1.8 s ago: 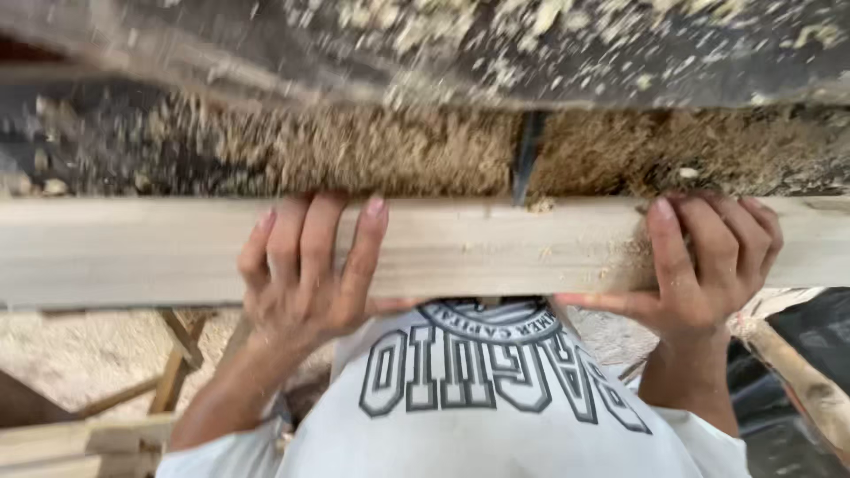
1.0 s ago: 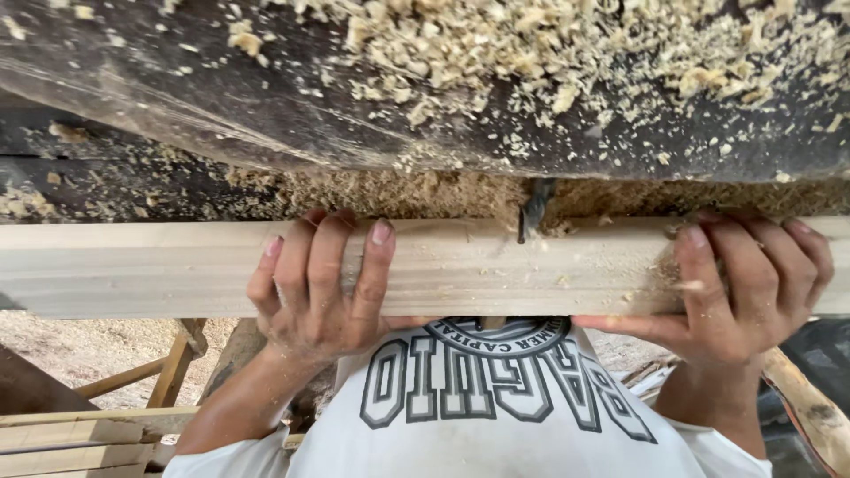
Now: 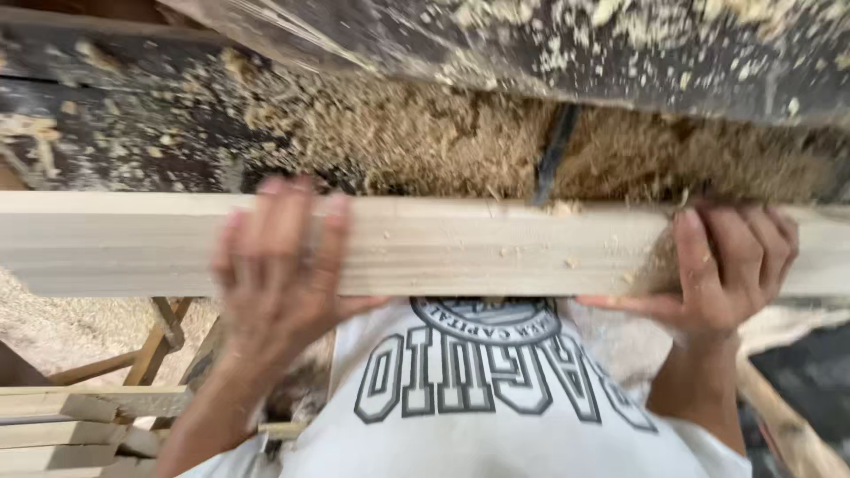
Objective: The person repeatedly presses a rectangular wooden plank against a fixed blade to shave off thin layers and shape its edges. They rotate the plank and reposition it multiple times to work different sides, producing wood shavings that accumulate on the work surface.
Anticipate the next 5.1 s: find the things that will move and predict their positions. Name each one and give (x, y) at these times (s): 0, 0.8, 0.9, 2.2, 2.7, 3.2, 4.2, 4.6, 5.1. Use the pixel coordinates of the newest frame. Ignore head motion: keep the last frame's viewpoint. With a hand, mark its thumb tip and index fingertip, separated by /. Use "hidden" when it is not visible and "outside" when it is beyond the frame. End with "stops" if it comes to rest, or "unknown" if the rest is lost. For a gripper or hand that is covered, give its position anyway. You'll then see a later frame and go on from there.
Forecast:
long pale wooden plank: (465, 248) (473, 243) (471, 240) (480, 252) (475, 245) (477, 234) (481, 258) (480, 253) (473, 239)
left hand: (411, 298)/(360, 199) (380, 271)/(314, 179) (381, 271)/(316, 175) (403, 296)/(336, 200) (397, 275)/(327, 183) (412, 281)/(322, 190) (412, 294)/(344, 213) (415, 286)/(343, 208) (403, 279)/(331, 180)
right hand: (586, 298)/(677, 216) (582, 301)/(676, 209) (581, 296)/(675, 208) (593, 305)/(684, 217) (599, 298)/(692, 209) (619, 267)/(720, 175) (572, 310)/(669, 218) (573, 309)/(670, 213) (570, 295)/(676, 201)

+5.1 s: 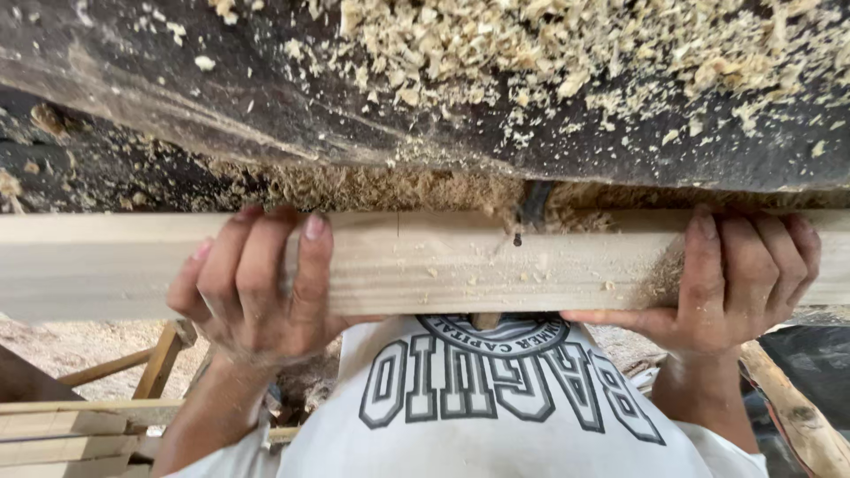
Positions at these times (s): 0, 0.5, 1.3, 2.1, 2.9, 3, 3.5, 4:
long pale wooden plank: (467, 264) (466, 259) (486, 278) (481, 270) (502, 246) (488, 254) (474, 251) (467, 254)
left hand: (395, 309)/(311, 217) (403, 305)/(306, 220) (415, 329)/(345, 245) (417, 320)/(340, 231) (435, 290)/(359, 201) (425, 291)/(350, 198) (403, 293)/(329, 201) (390, 289)/(319, 198)
right hand: (572, 314)/(688, 219) (594, 297)/(699, 199) (600, 327)/(696, 231) (605, 311)/(712, 213) (595, 273)/(710, 172) (579, 295)/(685, 198) (554, 302)/(665, 207) (541, 309)/(652, 207)

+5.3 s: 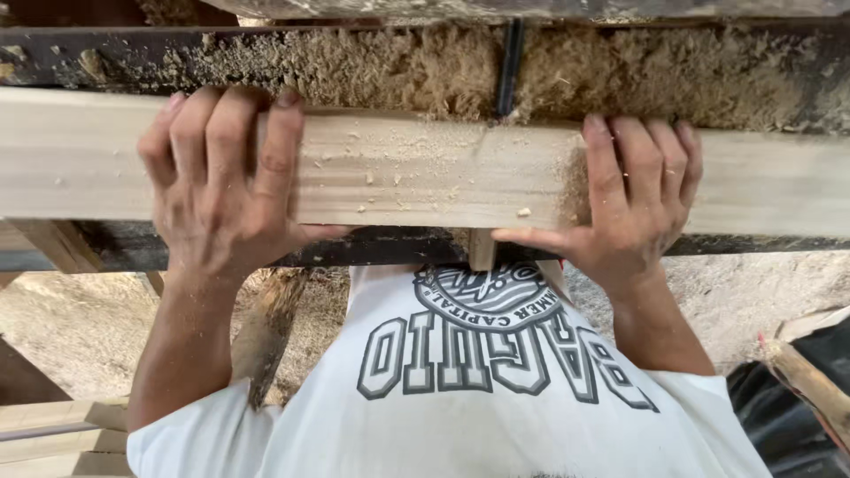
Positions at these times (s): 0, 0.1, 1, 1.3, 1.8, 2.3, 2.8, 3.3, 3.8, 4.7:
long pale wooden plank: (438, 171) (456, 183) (435, 178) (488, 169) (448, 201) (491, 172) (452, 179) (499, 229) (495, 238) (501, 233)
left hand: (377, 214)/(306, 103) (390, 211)/(329, 104) (388, 226)/(307, 127) (405, 215)/(349, 104) (389, 218)/(307, 132) (420, 233)/(361, 114) (371, 242)/(282, 125) (388, 258)/(315, 230) (296, 255)/(192, 243) (217, 216)/(145, 188)
right hand: (500, 235)/(592, 128) (514, 246)/(611, 150) (523, 227)/(607, 106) (570, 236)/(666, 127) (511, 246)/(588, 132) (574, 226)/(673, 127) (522, 222)/(603, 113) (556, 271)/(689, 201) (520, 280)/(575, 208) (520, 284)/(606, 175)

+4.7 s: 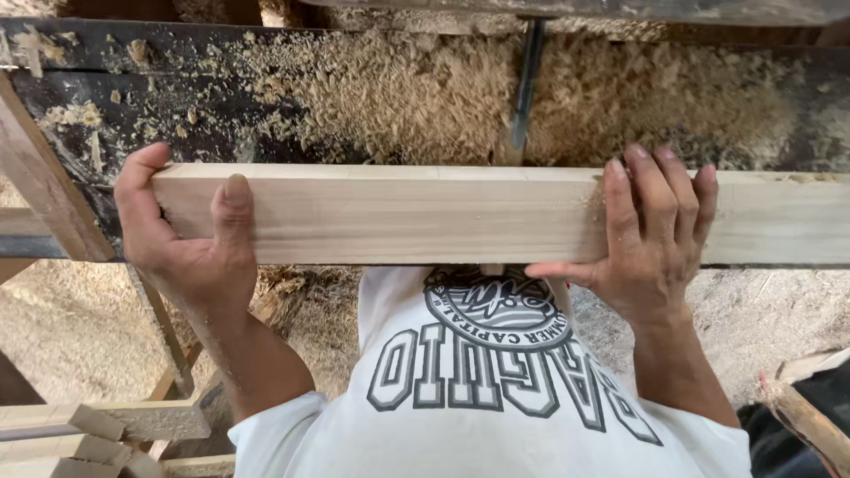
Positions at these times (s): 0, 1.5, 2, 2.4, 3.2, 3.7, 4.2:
long pale wooden plank: (511, 216) (502, 186) (500, 200) (499, 199) (492, 174) (508, 175) (498, 193)
left hand: (239, 189)/(171, 163) (206, 151)/(150, 142) (231, 169)/(179, 158) (235, 174)/(181, 170) (227, 149)/(171, 150) (232, 168)/(180, 162) (248, 163)/(188, 152)
right hand: (527, 274)/(608, 167) (528, 252)/(609, 152) (546, 266)/(624, 168) (545, 272)/(615, 166) (549, 254)/(624, 143) (579, 235)/(633, 123) (552, 268)/(628, 168)

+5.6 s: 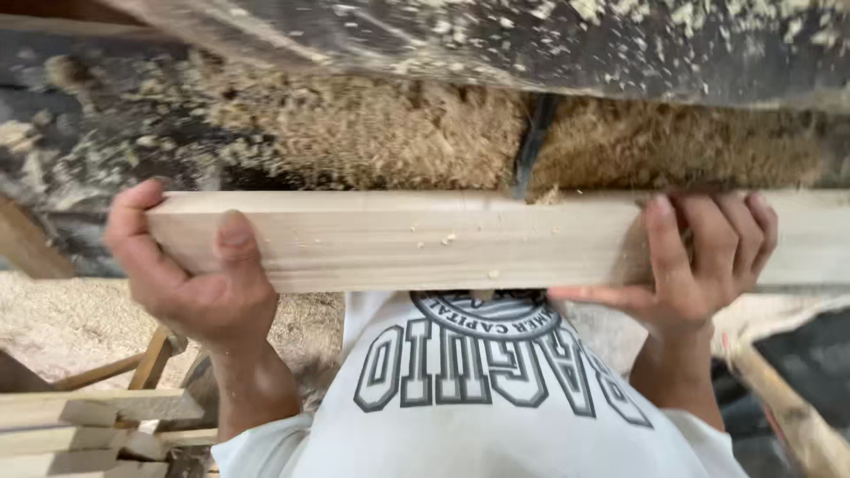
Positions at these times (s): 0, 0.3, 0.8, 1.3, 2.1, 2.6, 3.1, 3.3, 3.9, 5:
long pale wooden plank: (505, 240) (501, 241) (500, 230) (514, 216) (511, 237) (506, 223) (524, 216) (525, 243) (515, 238) (531, 227)
left hand: (236, 222)/(167, 191) (225, 215)/(157, 186) (208, 203)/(145, 179) (227, 231)/(164, 207) (234, 217)/(165, 186) (233, 204)/(160, 176) (251, 225)/(177, 202) (269, 231)/(195, 204) (258, 229)/(187, 206) (258, 214)/(185, 187)
right hand: (557, 289)/(652, 204) (555, 295)/(648, 202) (559, 293)/(658, 195) (599, 257)/(689, 153) (566, 303)/(665, 208) (574, 289)/(671, 190) (614, 245)/(701, 149) (586, 293)/(679, 201) (583, 299)/(678, 203) (603, 266)/(697, 171)

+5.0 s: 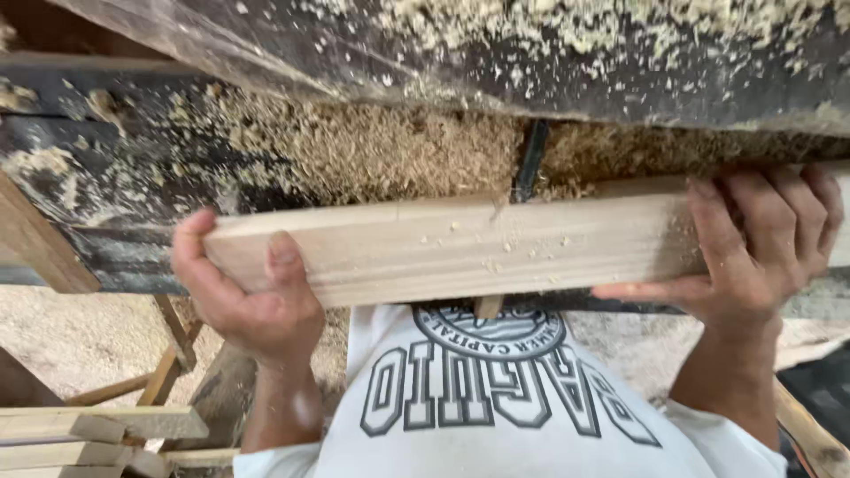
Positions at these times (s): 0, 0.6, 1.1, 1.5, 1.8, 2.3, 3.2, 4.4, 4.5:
long pale wooden plank: (531, 244) (515, 233) (521, 267) (526, 261) (525, 256) (527, 251) (501, 179) (523, 211) (517, 225)
left hand: (271, 231)/(205, 207) (270, 230)/(207, 212) (286, 242)/(220, 214) (292, 257)/(224, 225) (290, 253)/(220, 219) (280, 223)/(208, 192) (453, 275)/(381, 149) (437, 266)/(380, 159) (439, 271)/(379, 163)
right hand: (605, 284)/(692, 191) (600, 284)/(702, 191) (595, 317)/(681, 229) (607, 321)/(692, 227) (607, 321)/(692, 224) (595, 308)/(689, 220) (564, 224)/(621, 120) (573, 270)/(670, 192) (577, 282)/(675, 195)

